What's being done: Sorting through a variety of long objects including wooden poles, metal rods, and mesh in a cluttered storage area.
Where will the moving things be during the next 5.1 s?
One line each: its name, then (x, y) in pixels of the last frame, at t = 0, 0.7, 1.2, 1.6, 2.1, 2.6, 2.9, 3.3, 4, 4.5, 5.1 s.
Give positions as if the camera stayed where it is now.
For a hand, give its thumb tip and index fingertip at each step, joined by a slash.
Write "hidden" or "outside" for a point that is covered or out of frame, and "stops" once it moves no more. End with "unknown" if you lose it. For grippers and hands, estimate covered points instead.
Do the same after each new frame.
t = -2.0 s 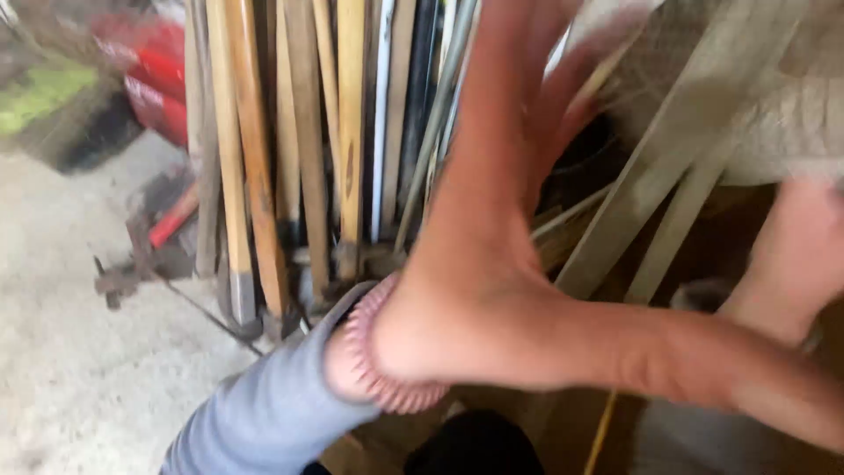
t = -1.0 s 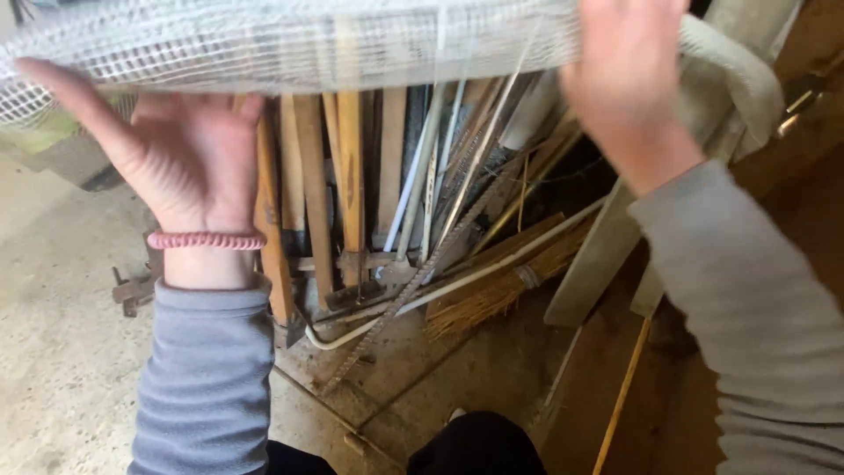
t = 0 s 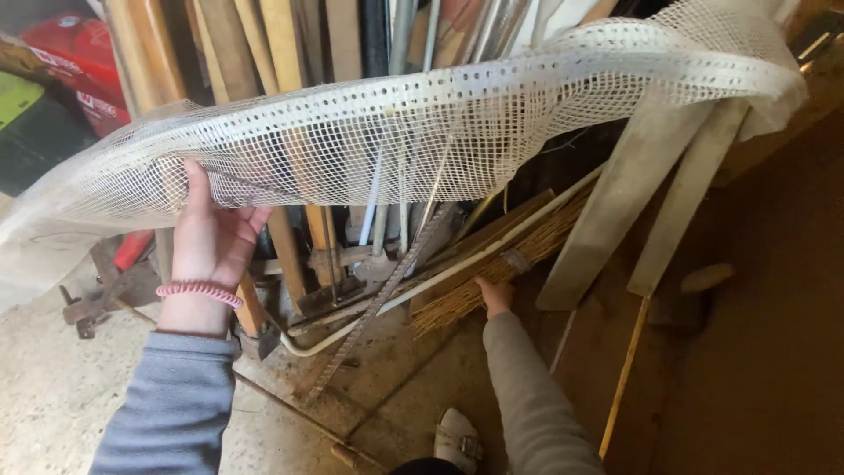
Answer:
white mesh corner strip: (396, 125) (351, 130) (345, 128) (336, 131) (332, 136) (322, 144) (324, 145) (313, 146) (321, 150) (257, 190) (139, 229)
tied straw broom bundle: (508, 267) (510, 277) (505, 277) (506, 274) (499, 276) (499, 276) (500, 280) (512, 288) (443, 301) (344, 352) (249, 444)
left hand: (180, 159)/(227, 163) (151, 158)/(206, 157) (168, 161)/(208, 170) (167, 167)/(208, 175) (164, 169)/(184, 169) (166, 167)/(192, 160) (168, 164)/(192, 157) (163, 166)/(198, 159) (171, 166)/(182, 182) (164, 196)/(194, 203) (130, 233)/(169, 249)
right hand: (471, 278)/(500, 281) (477, 291)/(518, 300) (499, 269)/(511, 265) (495, 257)/(494, 263) (484, 250)/(482, 254) (476, 262)/(483, 268) (452, 293)/(464, 275) (451, 320)/(473, 313) (378, 306)/(404, 322) (216, 389)/(242, 374) (322, 433)/(316, 366)

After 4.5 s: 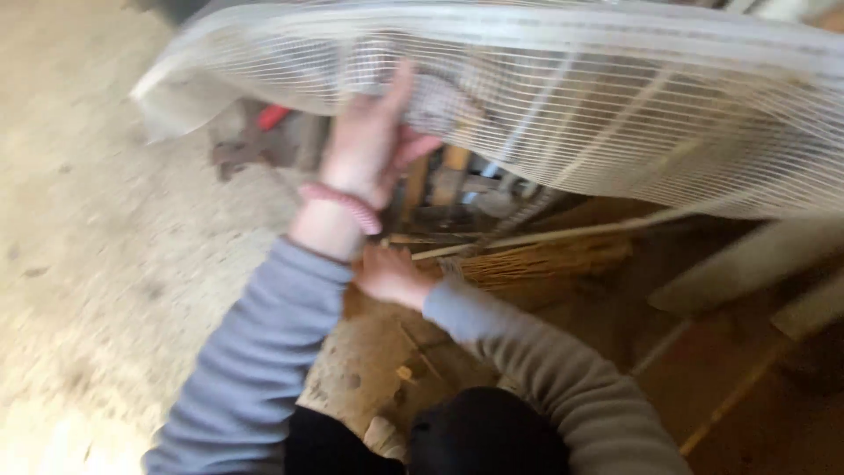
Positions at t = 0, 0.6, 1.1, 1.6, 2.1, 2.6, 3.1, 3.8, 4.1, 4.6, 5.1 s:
white mesh corner strip: (527, 86) (435, 90) (460, 97) (509, 93) (561, 69) (605, 34) (626, 31) (581, 35) (587, 31) (606, 27) (625, 29)
tied straw broom bundle: (462, 270) (361, 315) (350, 355) (239, 254) (333, 275) stops
white pipe with bent end: (554, 237) (554, 237) (554, 237) (554, 237) (554, 237) (554, 237) (576, 224) (550, 229) (549, 228) (560, 228) (560, 228)
left hand: (413, 63)/(417, 79) (393, 97)/(397, 124) (383, 103)/(391, 125) (379, 93)/(384, 115) (384, 59)/(363, 75) (422, 11)/(420, 30) (426, 2)/(424, 23) (424, 9)/(404, 26) (420, 11)/(406, 36) outside/(389, 15) outside/(389, 12)
right hand: (345, 261)/(363, 255) (419, 332)/(423, 271) (449, 365)/(414, 337) (351, 299)/(340, 254) (601, 260)/(598, 263) (623, 227)/(619, 230) (625, 215)/(620, 214) (620, 206)/(612, 208) (614, 205)/(606, 208) (599, 189)/(594, 202) (588, 178)/(590, 167)

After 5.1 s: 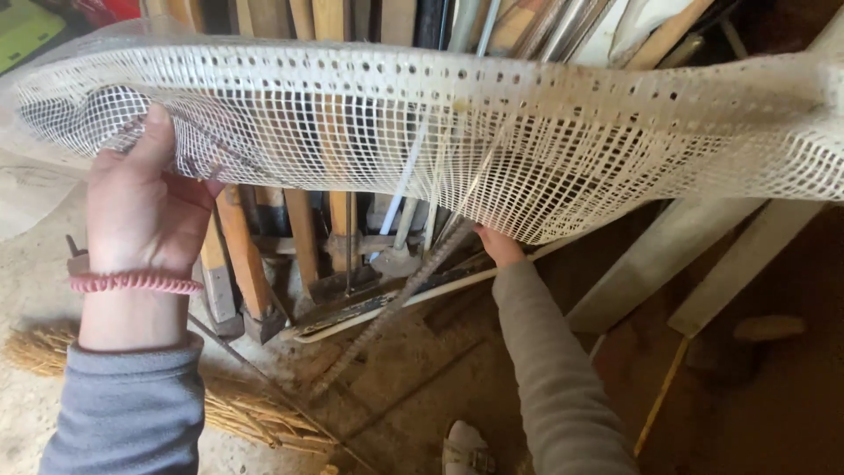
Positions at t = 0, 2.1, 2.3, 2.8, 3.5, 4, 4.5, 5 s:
white mesh corner strip: (415, 112) outside (439, 1) (415, 84) hidden hidden hidden hidden
rusty ribbed rebar rod: (429, 267) (492, 153) (492, 153) (492, 153) (492, 153) hidden hidden hidden
left hand: (160, 107)/(162, 125) outside outside outside unknown

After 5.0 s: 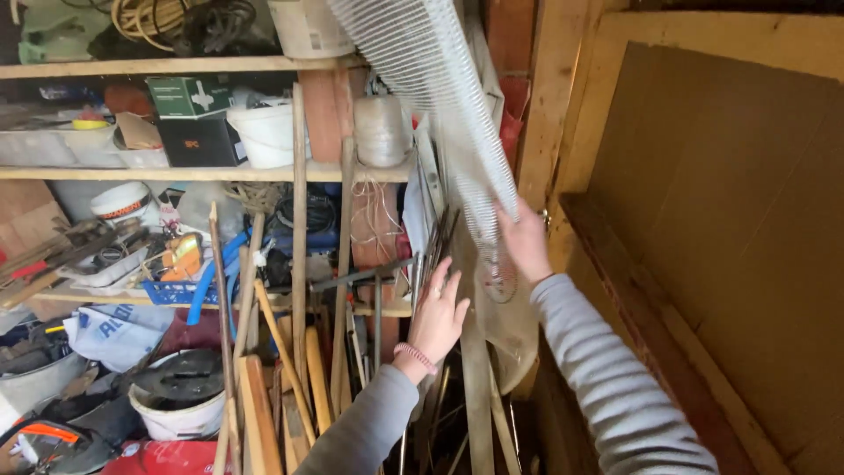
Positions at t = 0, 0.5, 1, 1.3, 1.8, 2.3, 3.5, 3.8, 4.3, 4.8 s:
white mesh corner strip: (442, 92) (507, 107) (523, 130) (539, 126) (538, 126) (507, 119) (512, 135) (513, 138) (506, 147) (501, 156)
left hand: (466, 304)/(458, 276) (435, 252)/(427, 234) (478, 215)/(473, 204) (503, 245)/(516, 231) (520, 273)/(522, 269) (516, 275)/(519, 269) (510, 193)/(514, 172) (521, 194)/(512, 172) (504, 199)/(504, 179) (514, 227)/(512, 212)
right hand: (493, 208)/(498, 195) (507, 89)/(510, 93) (521, 71)/(520, 78) (546, 84)/(543, 89) (544, 89)/(542, 86) (514, 89)/(515, 89) (509, 228)/(532, 219) (526, 233)/(534, 226) (526, 228)/(536, 227) (546, 229)/(549, 228)

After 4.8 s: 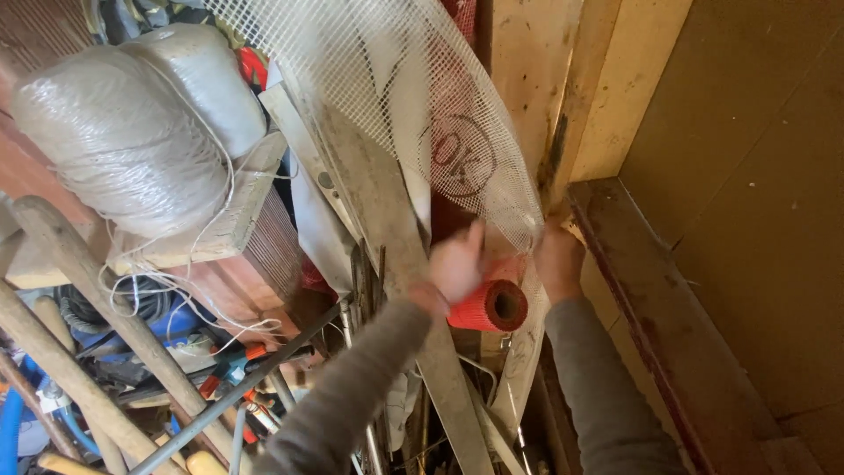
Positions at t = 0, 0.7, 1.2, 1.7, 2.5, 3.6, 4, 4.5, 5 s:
white mesh corner strip: (448, 139) (459, 137) (462, 145) (453, 152) (364, 169) (484, 361) stops
left hand: (491, 264)/(485, 232) (525, 311)/(521, 287) (524, 289)/(513, 287) (530, 298)/(529, 300) (509, 322)/(507, 301) (362, 342)/(361, 331) outside outside outside
right hand: (546, 235)/(549, 229) (566, 248)/(568, 248) (570, 260)/(575, 252) (570, 264)/(577, 251) (459, 260)/(476, 233) (508, 300)/(521, 287) (505, 470)/(517, 448) outside outside

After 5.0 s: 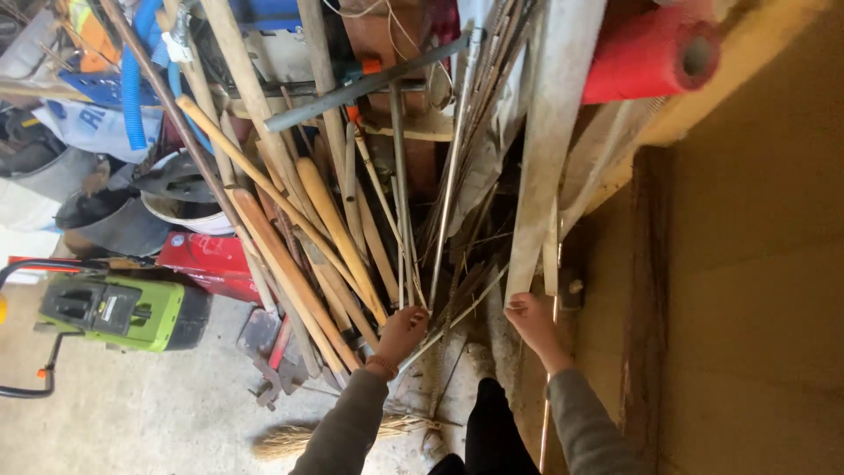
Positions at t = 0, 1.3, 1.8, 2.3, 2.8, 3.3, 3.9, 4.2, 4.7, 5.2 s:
shiny chrome pole: (452, 172) (497, 140) (623, 166) (703, 159) (679, 121) (680, 113) (616, 161) stops
left hand: (425, 316)/(427, 314) (424, 289)/(426, 287) (441, 313)/(444, 309) (468, 295)/(472, 294) (492, 263)/(495, 261) (515, 247)/(519, 249) (486, 263)/(491, 265) (462, 287)/(466, 288) (443, 306)/(446, 305) (445, 321)/(450, 322)
right hand: (502, 310)/(510, 297) (474, 180)/(485, 181) (618, 166)/(630, 170) (701, 153)/(715, 155) (659, 130)/(673, 132) (653, 133)/(665, 127) (626, 152)/(648, 140) (553, 234)/(559, 226) (487, 268)/(488, 265) (493, 311)/(496, 310)

